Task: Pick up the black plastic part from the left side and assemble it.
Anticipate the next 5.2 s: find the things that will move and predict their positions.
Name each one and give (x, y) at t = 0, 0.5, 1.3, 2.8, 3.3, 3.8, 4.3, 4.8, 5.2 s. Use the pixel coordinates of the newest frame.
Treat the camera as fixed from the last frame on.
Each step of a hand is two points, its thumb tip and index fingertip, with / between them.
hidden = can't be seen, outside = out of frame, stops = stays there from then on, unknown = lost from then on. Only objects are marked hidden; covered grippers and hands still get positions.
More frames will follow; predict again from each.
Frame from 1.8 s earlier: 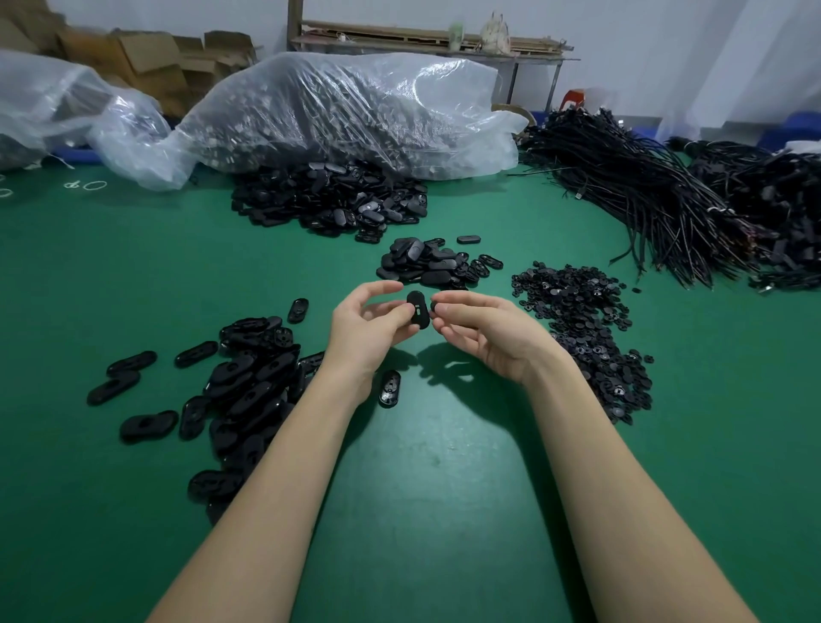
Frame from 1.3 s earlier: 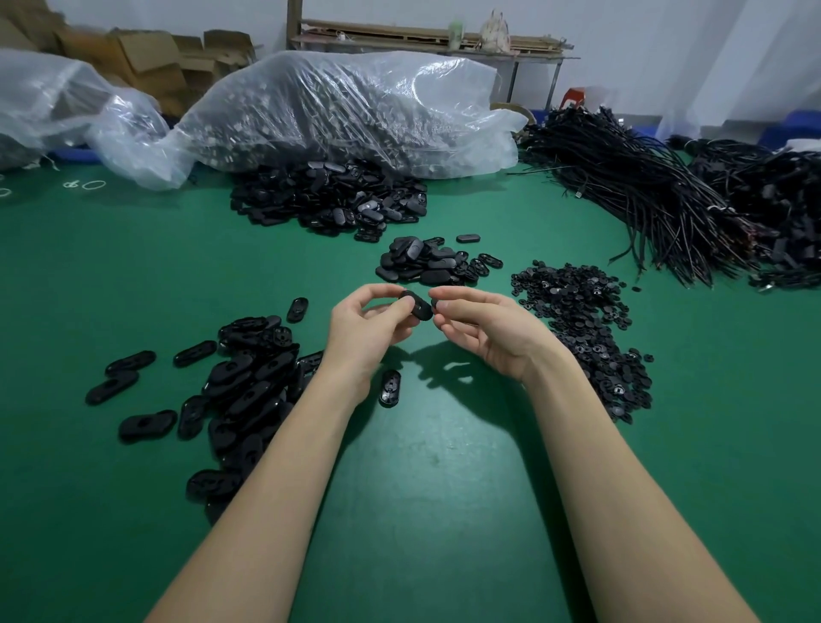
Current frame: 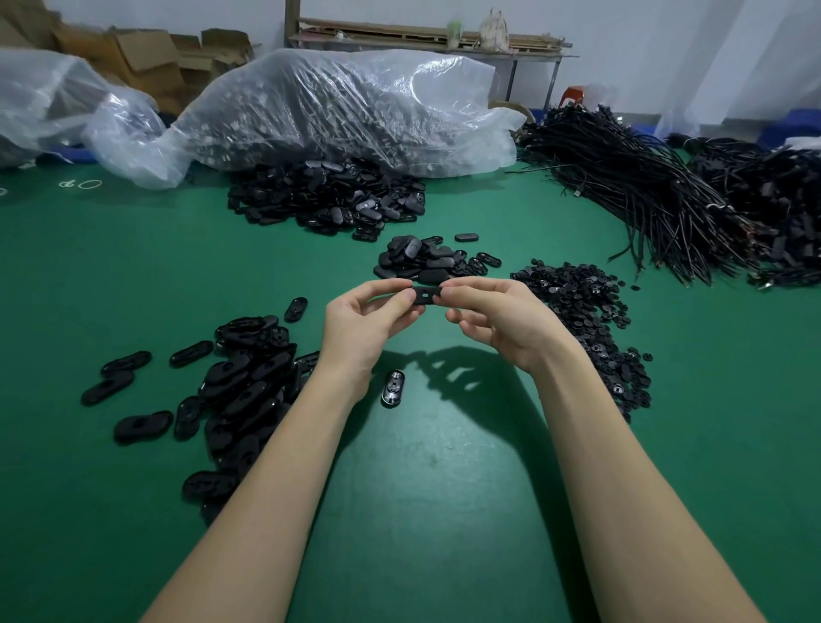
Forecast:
black oval plastic part: (425, 295) (424, 293) (426, 290) (411, 314) (414, 308) (413, 239) (410, 246) hidden hidden
black oval plastic part: (393, 388) (393, 388) (393, 388) (393, 388) (393, 388) (393, 388) (393, 388) (456, 390) (435, 313)
left hand: (413, 296)/(413, 286) (414, 298)/(411, 288) (423, 299)/(416, 288) (411, 321)/(416, 310) (419, 320)/(422, 299) (421, 242)/(410, 233) (418, 269)/(406, 257) (425, 305)/(430, 307) (436, 305)/(441, 300)
right hand: (441, 295)/(439, 289) (440, 291)/(436, 287) (432, 296)/(433, 290) (420, 321)/(427, 316) (429, 306)/(433, 301) (440, 311)/(437, 318) (441, 323)/(439, 327) (455, 368)/(455, 369) (448, 300)/(447, 298)

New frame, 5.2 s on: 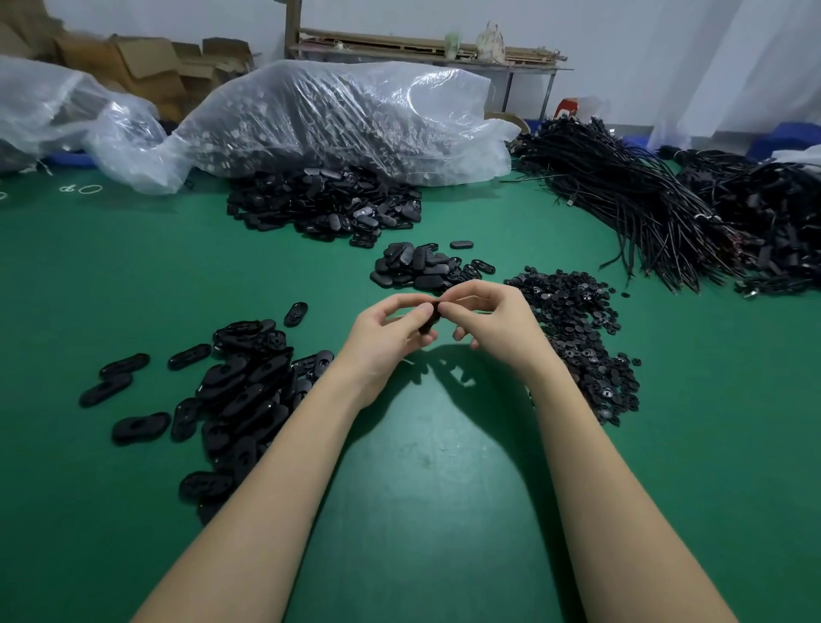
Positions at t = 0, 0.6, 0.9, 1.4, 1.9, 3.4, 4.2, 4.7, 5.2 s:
left hand: (431, 310)/(436, 305) (432, 323)/(424, 306) (427, 317)/(425, 304) (421, 314)/(422, 302) (422, 310)/(420, 299) (424, 313)/(420, 303) (424, 315)/(422, 302) (428, 318)/(428, 302) (429, 318)/(429, 303)
right hand: (442, 305)/(441, 303) (527, 316)/(516, 315) (525, 298)/(517, 298) (450, 308)/(451, 301) (444, 307)/(448, 296) (449, 323)/(449, 318) (450, 312)/(447, 304) stops

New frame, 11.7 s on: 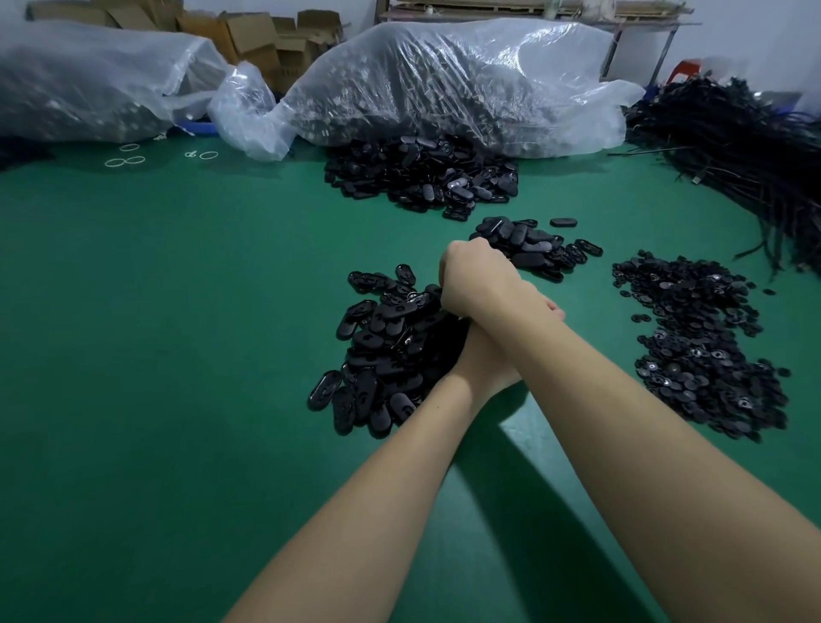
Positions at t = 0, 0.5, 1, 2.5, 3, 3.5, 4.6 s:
black oval plastic part: hidden (428, 292) (528, 263) (534, 282) (534, 281) (538, 283) (533, 298)
right hand: (464, 286)/(454, 284) (437, 288)/(425, 281) (554, 257)/(538, 248) (548, 284)/(544, 285) (549, 293)/(546, 275) (549, 283)/(550, 279) (545, 304)/(550, 297)

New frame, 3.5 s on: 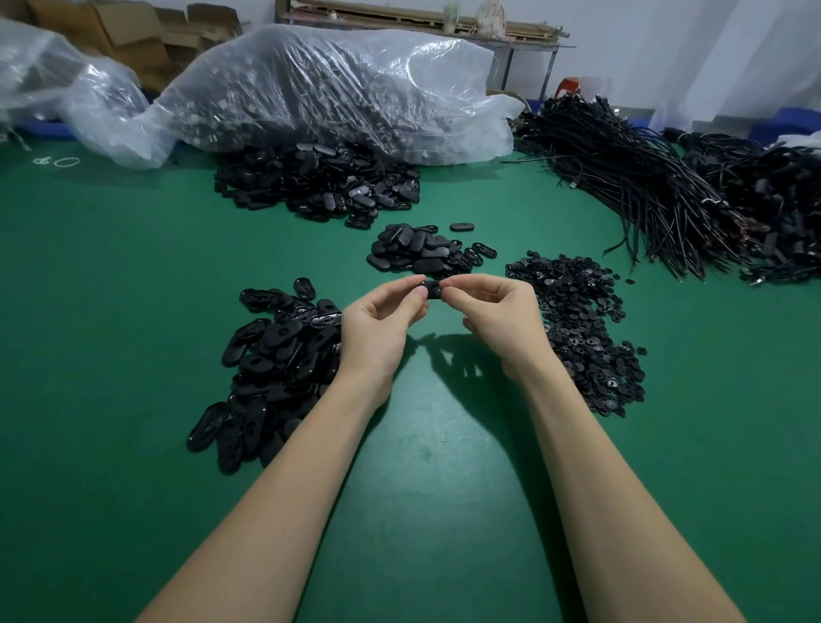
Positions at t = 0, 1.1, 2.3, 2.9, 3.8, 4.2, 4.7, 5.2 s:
black oval plastic part: (432, 289) (429, 304) (440, 284) hidden hidden hidden (449, 273) (449, 273)
black oval plastic part: hidden hidden hidden hidden (331, 311) (401, 265) (422, 299) (425, 293)
left hand: (424, 293)/(423, 279) (433, 309)/(424, 301) (428, 295)/(415, 284) (435, 304)/(430, 299) (419, 324)/(422, 307) (429, 294)/(410, 291) (428, 303)/(429, 292) (411, 295)/(424, 282)
right hand: (443, 288)/(442, 285) (440, 309)/(445, 302) (455, 284)/(456, 280) (442, 225)/(433, 220) (334, 309)/(334, 304) (414, 267)/(410, 263) (497, 287)/(488, 282) (517, 284)/(512, 286)

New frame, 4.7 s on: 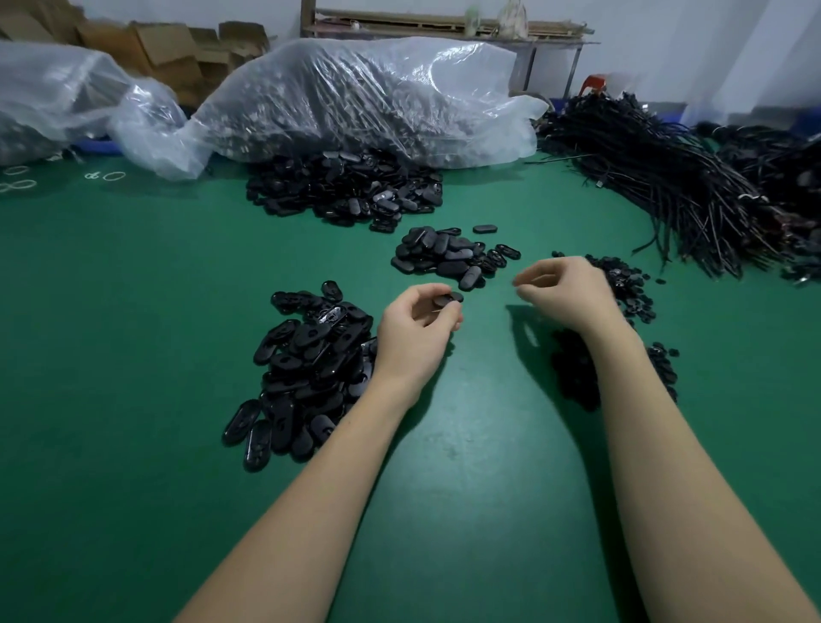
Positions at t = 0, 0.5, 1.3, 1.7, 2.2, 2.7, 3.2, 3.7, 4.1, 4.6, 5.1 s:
black oval plastic part: (446, 301) (449, 295) (452, 290) (451, 286) (448, 291) (450, 299) (450, 302) (451, 301) (452, 300) (448, 299) (462, 253)
left hand: (452, 304)/(453, 294) (436, 297)/(448, 283) (443, 292)/(441, 282) (447, 296)/(441, 285) (446, 296)/(446, 275) (453, 305)/(447, 295) (455, 308)/(450, 298) (454, 309)/(450, 296) (454, 309)/(450, 297) (449, 305)/(445, 296) (441, 293)/(435, 284)
right hand: (521, 288)/(512, 283) (542, 285)/(537, 287) (466, 287)/(467, 283) (460, 291)/(464, 290) (457, 290)/(468, 289) (464, 301)/(468, 295) (466, 304)/(470, 301) (465, 303)/(472, 300) (465, 303)/(471, 300) (460, 303)/(463, 300) (465, 258)/(470, 248)

